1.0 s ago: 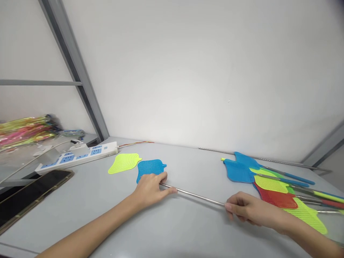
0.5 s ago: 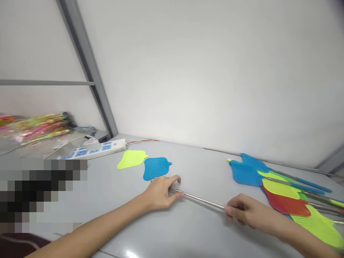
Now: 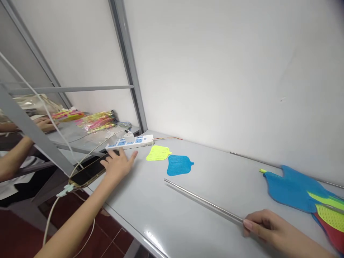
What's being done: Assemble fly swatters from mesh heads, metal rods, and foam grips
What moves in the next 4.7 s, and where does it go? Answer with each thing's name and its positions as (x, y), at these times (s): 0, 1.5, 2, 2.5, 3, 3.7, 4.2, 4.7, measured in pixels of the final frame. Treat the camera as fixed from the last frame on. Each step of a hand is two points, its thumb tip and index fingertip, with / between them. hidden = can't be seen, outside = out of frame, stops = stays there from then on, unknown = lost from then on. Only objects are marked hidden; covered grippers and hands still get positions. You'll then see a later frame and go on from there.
metal rod with grip: (218, 207) (216, 201) (217, 201) (227, 205) (231, 207) (235, 220) (236, 213) (239, 224)
blue mesh swatter head: (179, 165) (179, 165) (179, 165) (184, 164) (178, 169) (180, 172) stops
right hand: (240, 219)/(244, 236) (239, 213)/(243, 232) (239, 214)/(242, 232) (245, 214)/(246, 232) (256, 219)/(252, 230) (253, 227)/(252, 241) (259, 226)/(258, 243) (266, 238)/(266, 254)

